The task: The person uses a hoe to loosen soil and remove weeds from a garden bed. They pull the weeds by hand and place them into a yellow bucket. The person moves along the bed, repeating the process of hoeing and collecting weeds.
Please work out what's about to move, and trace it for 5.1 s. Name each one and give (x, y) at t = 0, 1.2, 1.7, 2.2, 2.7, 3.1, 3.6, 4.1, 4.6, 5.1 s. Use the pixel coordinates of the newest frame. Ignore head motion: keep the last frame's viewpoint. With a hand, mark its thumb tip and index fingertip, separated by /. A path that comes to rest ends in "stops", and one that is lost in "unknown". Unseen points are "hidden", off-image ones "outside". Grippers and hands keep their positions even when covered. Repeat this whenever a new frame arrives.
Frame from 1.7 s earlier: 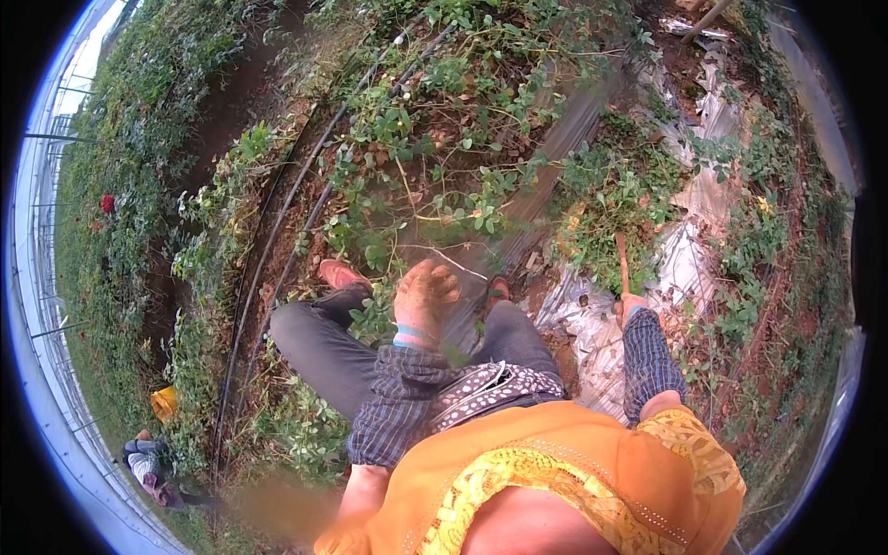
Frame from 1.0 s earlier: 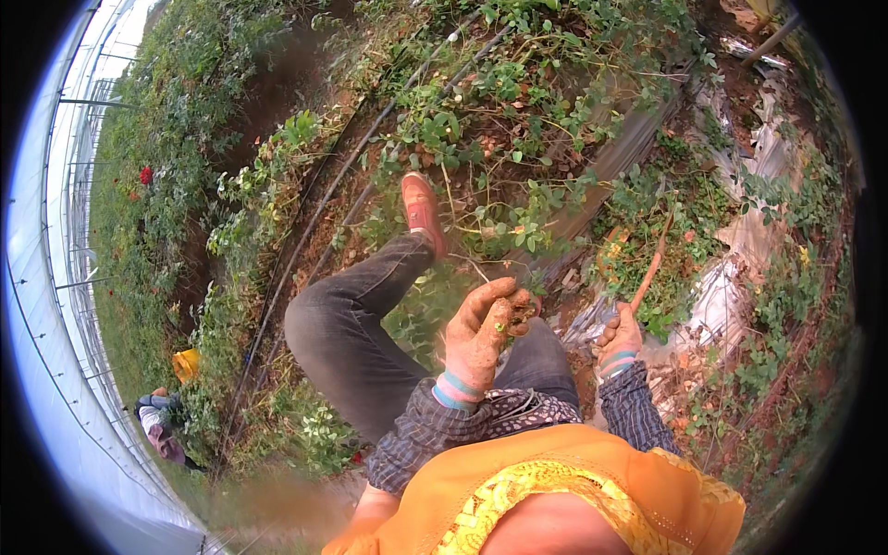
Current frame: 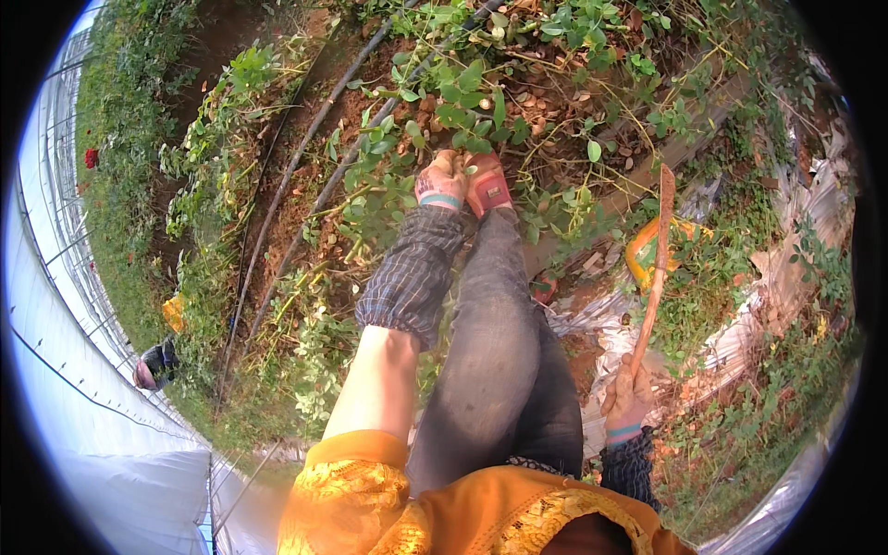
wooden-handled hand hoe: (659, 275) (635, 268) (624, 277) (616, 246) (552, 118) (516, 96) (528, 112) (516, 127) (526, 145) (522, 136)
bunch of leafy green weeds: hidden hidden hidden hidden hidden (429, 40) (286, 38) outside outside outside
left hand: (459, 161)/(454, 156) (442, 186)/(430, 169) (441, 155)/(432, 155) (380, 199)/(381, 199) (413, 61)/(413, 16) (417, 37)/(425, 25) (318, 44)/(311, 47) (382, 14)/(377, 15) outside outside
right hand: (627, 371)/(626, 359) (612, 366)/(611, 353) (598, 367)/(597, 354) (609, 349)/(611, 334) (619, 201)/(624, 182) (572, 144)/(572, 127) (596, 171)/(595, 159) (580, 193)/(580, 182) (585, 216)/(584, 205) (581, 208)/(583, 193)

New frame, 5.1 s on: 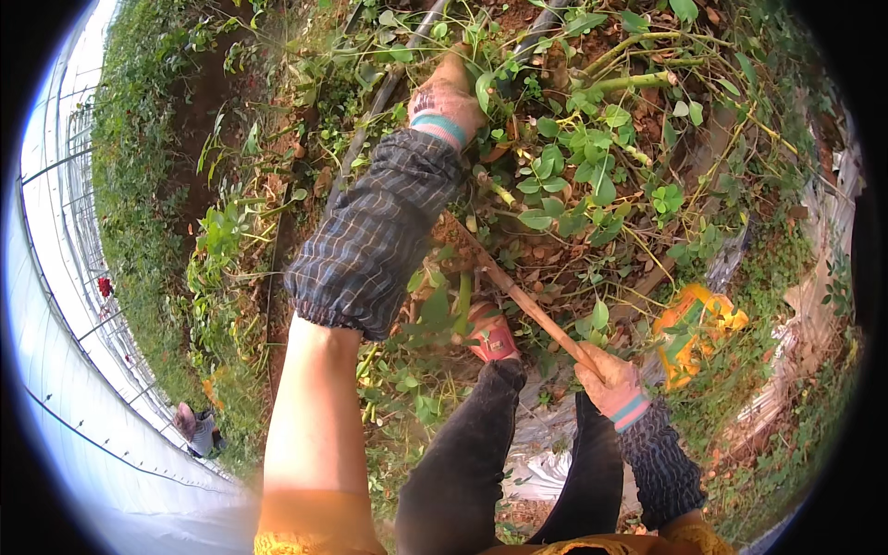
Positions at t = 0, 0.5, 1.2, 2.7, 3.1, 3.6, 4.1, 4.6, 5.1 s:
wooden-handled hand hoe: (511, 289) (504, 289) (522, 297) (530, 282) (485, 285) (495, 233) (525, 276) (474, 224) (432, 201)
bunch of leafy green weeds: (481, 80) (395, 70) (457, 129) (204, 381) (376, 145) (390, 129) (215, 286) (372, 161) (333, 187)
left hand: (473, 98)/(463, 67) (405, 76)/(406, 74) (450, 142)/(437, 119) (216, 398)/(202, 381) (376, 167)/(382, 115) (431, 139)/(421, 98) (226, 284)/(229, 274) (367, 185)/(365, 157) (330, 207)/(317, 181)
right hand: (580, 370)/(584, 346) (577, 370)/(581, 347) (583, 372)/(580, 354) (605, 401)/(602, 371) (536, 420)/(540, 382) (561, 329)/(569, 298) (648, 414)/(628, 380) (553, 312)/(548, 281) (476, 252)/(469, 226)

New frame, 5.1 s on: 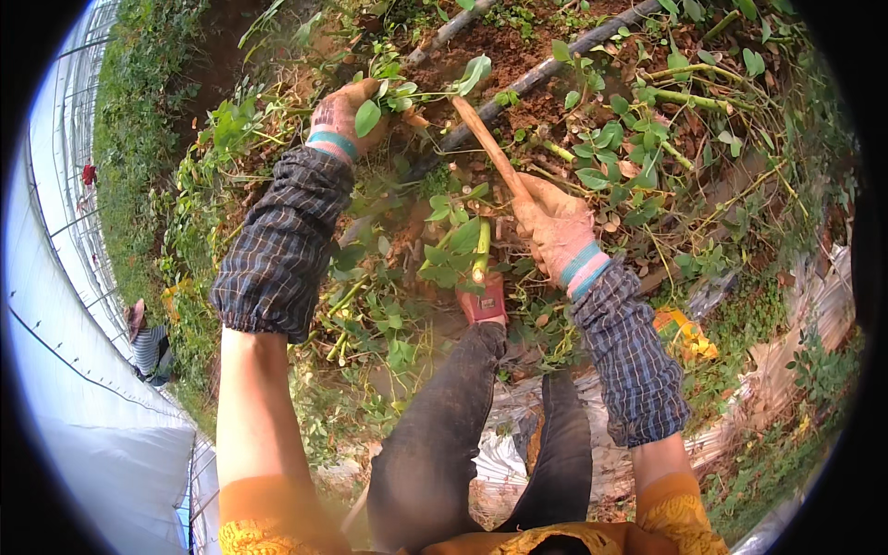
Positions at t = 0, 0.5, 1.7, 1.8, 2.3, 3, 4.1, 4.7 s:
wooden-handled hand hoe: (486, 142) (549, 203) (580, 210) (592, 176) (526, 48) (585, 17) (496, 20) (496, 20)
bunch of leafy green weeds: (388, 100) (395, 108) (157, 342) (161, 366) (214, 272) (508, 128) (505, 126) (519, 136)
left hand: (379, 118)/(374, 90) (373, 121)/(380, 96) (161, 339)/(158, 332) (158, 373)/(159, 366) (199, 304)/(218, 285) (526, 136)/(536, 124) (533, 142)/(548, 138) (564, 153)/(573, 160)
right hand: (515, 202)/(511, 178) (591, 281)/(590, 249) (607, 284)/(610, 250) (610, 258)/(614, 230) (557, 107)/(559, 102) (632, 102)/(633, 96) outside outside

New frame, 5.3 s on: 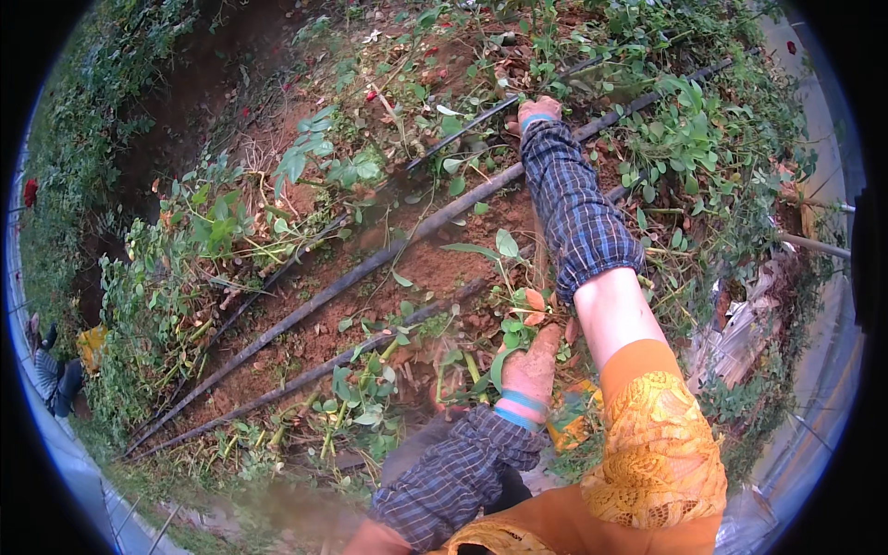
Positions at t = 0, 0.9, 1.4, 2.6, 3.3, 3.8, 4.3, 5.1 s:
bunch of leafy green weeds: (524, 308) (534, 305) (508, 302) (465, 307) (577, 344) (653, 452) (615, 424) hidden
left hand: (552, 328)/(549, 322) (554, 328)/(558, 319) (533, 327)/(531, 321) (483, 323)/(496, 319) (587, 375)/(602, 356) (650, 440)/(642, 412) (598, 439)/(589, 423) (581, 454)/(577, 447)
right hand: (506, 127)/(527, 112) (514, 159)/(517, 130) (467, 146)/(457, 100) (424, 163)/(436, 156) (578, 404)/(595, 345) (653, 468)/(668, 453) (609, 452)/(620, 441) (599, 326)/(603, 302)

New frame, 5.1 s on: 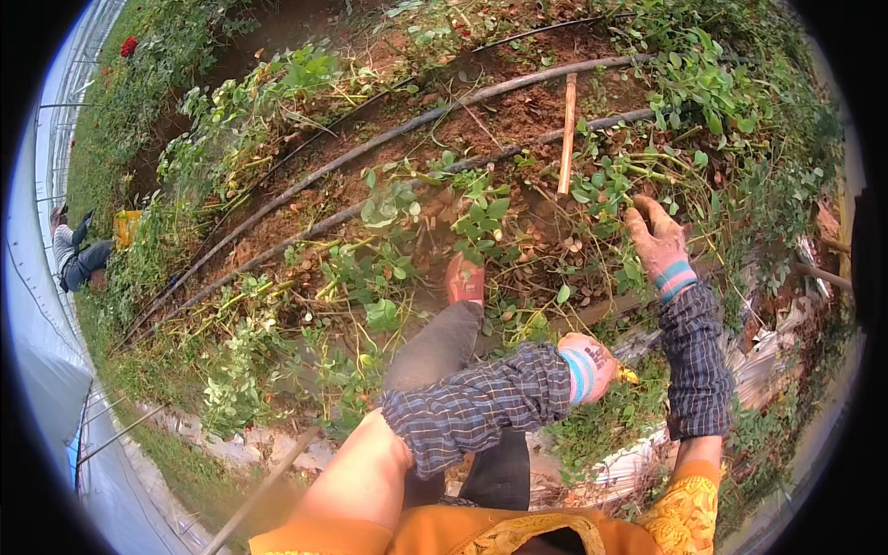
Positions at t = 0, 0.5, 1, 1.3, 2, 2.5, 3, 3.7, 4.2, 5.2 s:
wooden-handled hand hoe: (568, 132) (588, 133) (518, 145) (508, 143) (495, 119) (469, 127) (460, 127) (391, 138) (412, 148) (575, 101)
left hand: (600, 382)/(596, 374) (616, 355)/(609, 350) (617, 360)/(611, 351) (607, 340)/(601, 332) (601, 314)/(593, 308) (590, 301)/(583, 294) (597, 297)/(588, 292) (595, 301)/(589, 305) (558, 285)/(557, 284) (345, 136)/(340, 136)
right hand: (639, 217)/(645, 203) (589, 135)/(586, 139) (558, 163)/(560, 157) (550, 164)/(549, 165) (542, 129)/(540, 127) (503, 128)/(502, 132) (480, 134)/(481, 131) (423, 139)/(431, 143) (467, 142)/(471, 135) (637, 97)/(650, 99)

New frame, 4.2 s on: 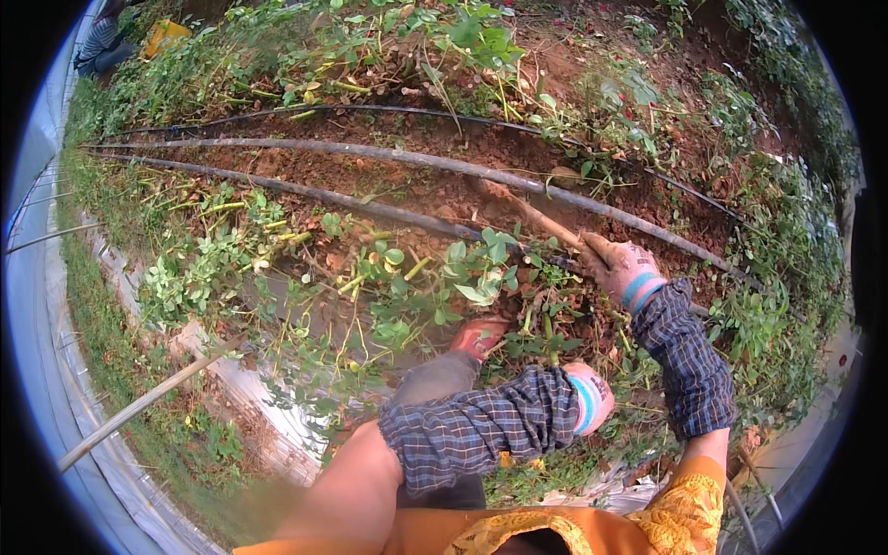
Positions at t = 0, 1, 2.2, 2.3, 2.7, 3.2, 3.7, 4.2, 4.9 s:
wooden-handled hand hoe: (544, 222) (680, 288) (671, 291) (672, 298) (670, 299) (634, 232) (617, 231) (598, 221) (601, 220)
small handful of weed sprigs: hidden (461, 114) (471, 110) (475, 122) (378, 122) (423, 114) (515, 127) (539, 109) (522, 101)
left hand: (577, 421)/(574, 414) (464, 123)/(455, 117) (483, 122)/(478, 113) (464, 114)/(463, 111) (373, 137)/(367, 125) (433, 136)/(429, 125) (525, 145)/(509, 123) (544, 133)/(531, 105) (520, 114)/(520, 111)
right hand: (590, 255)/(592, 243) (716, 318)/(721, 327) (700, 325)/(707, 334) (698, 329)/(705, 337) (697, 336)/(700, 343) (655, 275)/(655, 293) (633, 271)/(636, 283) (608, 255)/(610, 273) (612, 256)/(615, 272)

